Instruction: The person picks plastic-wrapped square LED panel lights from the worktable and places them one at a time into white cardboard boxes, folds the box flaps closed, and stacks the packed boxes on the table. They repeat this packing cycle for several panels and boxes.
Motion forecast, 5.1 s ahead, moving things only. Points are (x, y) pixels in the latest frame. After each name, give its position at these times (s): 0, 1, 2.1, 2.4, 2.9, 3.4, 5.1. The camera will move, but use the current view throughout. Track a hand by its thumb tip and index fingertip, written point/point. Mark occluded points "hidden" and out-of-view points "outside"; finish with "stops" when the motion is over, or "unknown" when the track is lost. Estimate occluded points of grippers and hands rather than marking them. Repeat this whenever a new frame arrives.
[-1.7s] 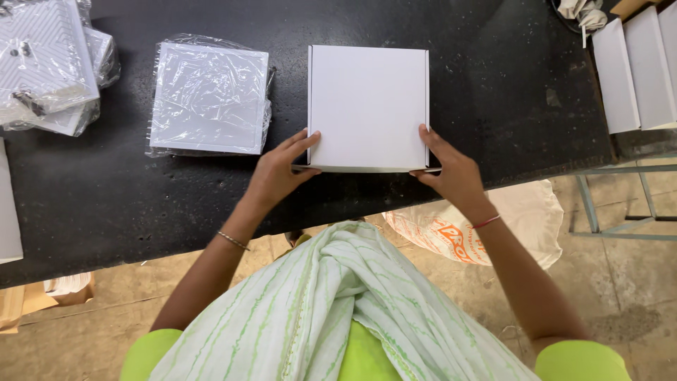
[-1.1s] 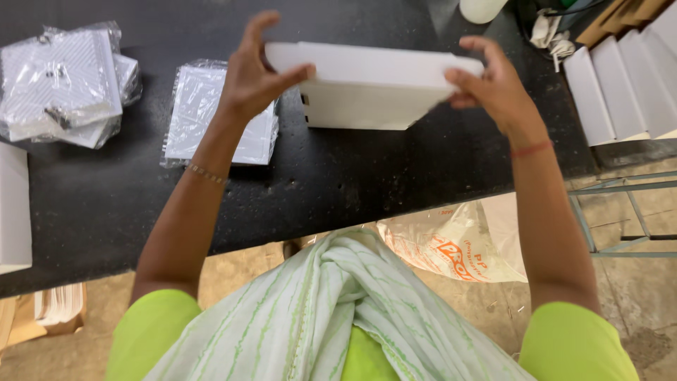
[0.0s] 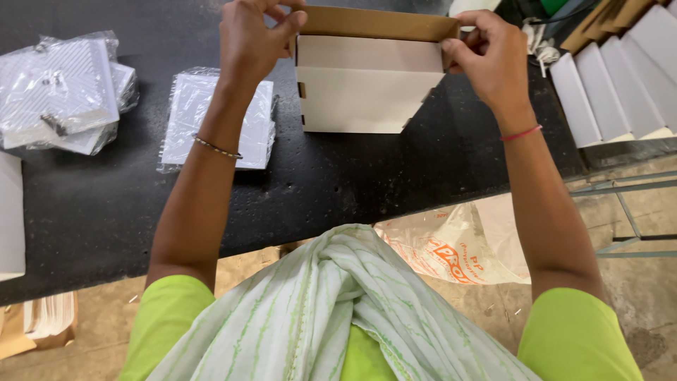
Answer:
white cardboard box: (367, 76) (368, 77) (382, 140) (360, 149) (13, 107) outside hidden
left hand: (303, 13)/(298, 2) (299, 29)/(295, 20) (363, 162)/(341, 123) (292, 213)/(259, 183) (178, 242)/(140, 233) (109, 304)/(73, 309) (299, 189)/(296, 177)
right hand: (449, 42)/(454, 18) (448, 56)/(458, 33) (457, 131)/(414, 136) (427, 159)/(406, 155) (142, 75)/(120, 69) outside unknown

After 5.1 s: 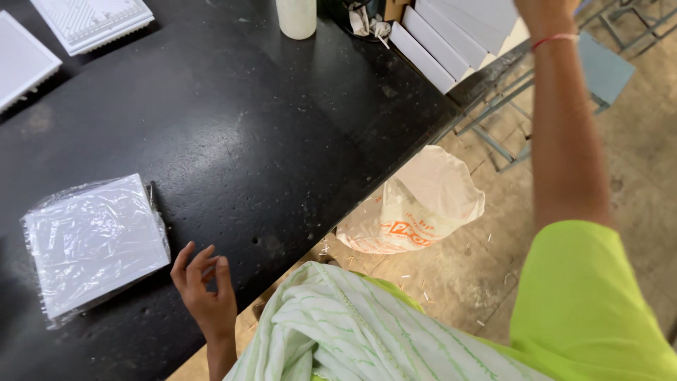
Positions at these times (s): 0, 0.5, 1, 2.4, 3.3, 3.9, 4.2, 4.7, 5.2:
white cardboard box: hidden hidden (408, 89) (224, 157) (220, 171) (215, 165) (216, 162) (223, 183) (230, 182)
plastic-wrapped square LED panel: (95, 246) (95, 246) (95, 246) (232, 172) (221, 187) (221, 187) (221, 187) (221, 187) hidden
left hand: (222, 258)/(213, 249) (219, 262)/(213, 254) (92, 267)/(28, 298) (216, 219)/(188, 201) (187, 235)/(172, 204) (89, 114)/(60, 113) (99, 106)/(79, 106) (147, 209)/(154, 195) (216, 259)/(191, 228)

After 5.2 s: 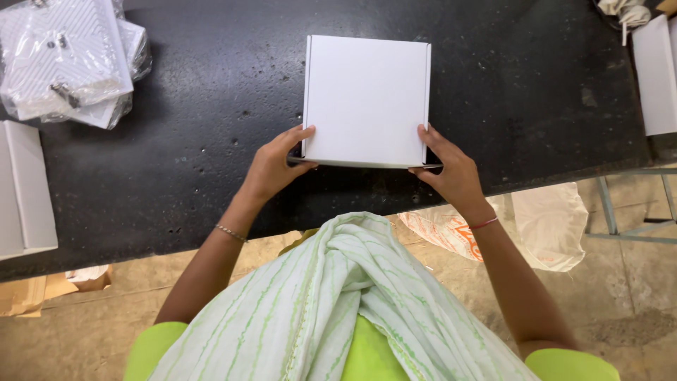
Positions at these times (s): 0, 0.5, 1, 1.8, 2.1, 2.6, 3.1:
white cardboard box: (367, 102) (370, 82) (375, 44) (377, 36) (377, 35) (376, 42) (373, 49)
left hand: (314, 165)/(311, 126) (296, 77)/(254, 10) (284, 10)/outside outside outside outside (306, 50)/(291, 36)
right hand: (410, 172)/(420, 125) (462, 94)/(474, 46) (480, 33)/(484, 3) (482, 4)/outside (483, 8)/outside (471, 26)/(483, 2) (450, 63)/(457, 52)

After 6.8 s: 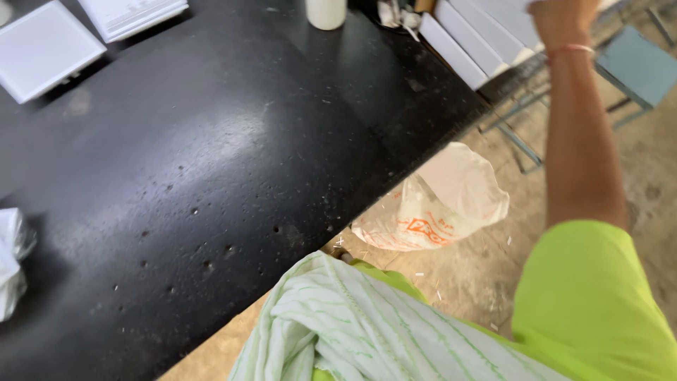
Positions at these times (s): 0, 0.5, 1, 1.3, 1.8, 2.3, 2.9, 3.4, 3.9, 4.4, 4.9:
white cardboard box: hidden hidden hidden (283, 132) (232, 170) (232, 170) (239, 165) (238, 171) (255, 190) (248, 182) (190, 149)
plastic-wrapped square LED panel: (5, 249) (5, 249) outside outside (70, 229) (275, 150) (258, 182) (258, 182) hidden hidden hidden

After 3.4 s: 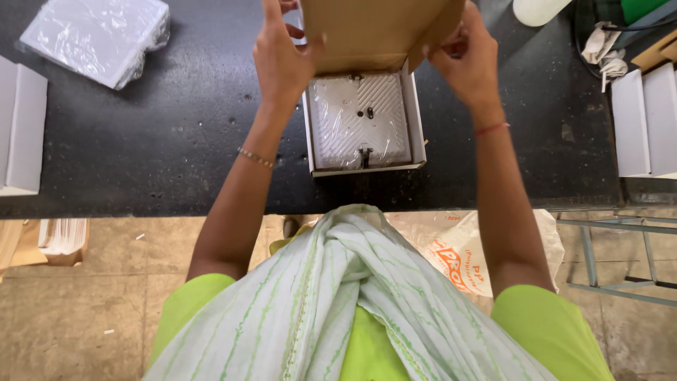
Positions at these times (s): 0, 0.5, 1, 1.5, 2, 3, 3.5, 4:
white cardboard box: (363, 97) (362, 125) (361, 114) (353, 48) (358, 40) (360, 45) (351, 41) (364, 50)
left hand: (317, 33)/outside (312, 163)/(312, 137) (321, 178)/(311, 141) (296, 14)/outside unknown
right hand: (433, 44)/(448, 13) (427, 158)/(417, 129) (413, 174)/(415, 130) (443, 34)/outside outside (460, 19)/outside (431, 61)/(441, 57) (422, 72)/(448, 57)

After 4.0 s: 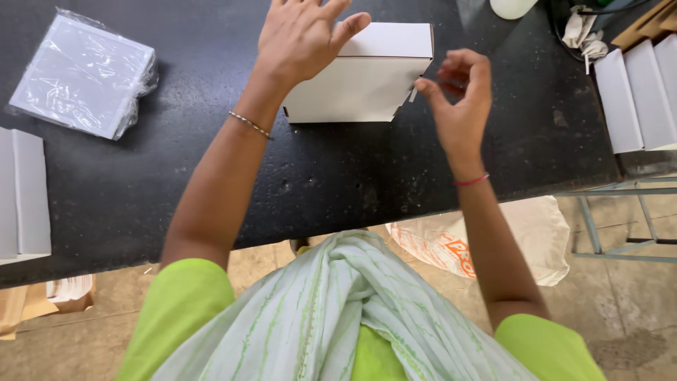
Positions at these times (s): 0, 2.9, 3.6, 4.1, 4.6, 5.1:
white cardboard box: hidden hidden hidden hidden (548, 144) (388, 94)
left hand: (369, 19)/outside (156, 259)/(151, 248) (290, 196)/(291, 188) (301, 195)/(301, 189) (94, 101)/(65, 129) (87, 92)/(80, 81)
right hand: (414, 82)/(438, 66) outside (662, 90)/outside unknown

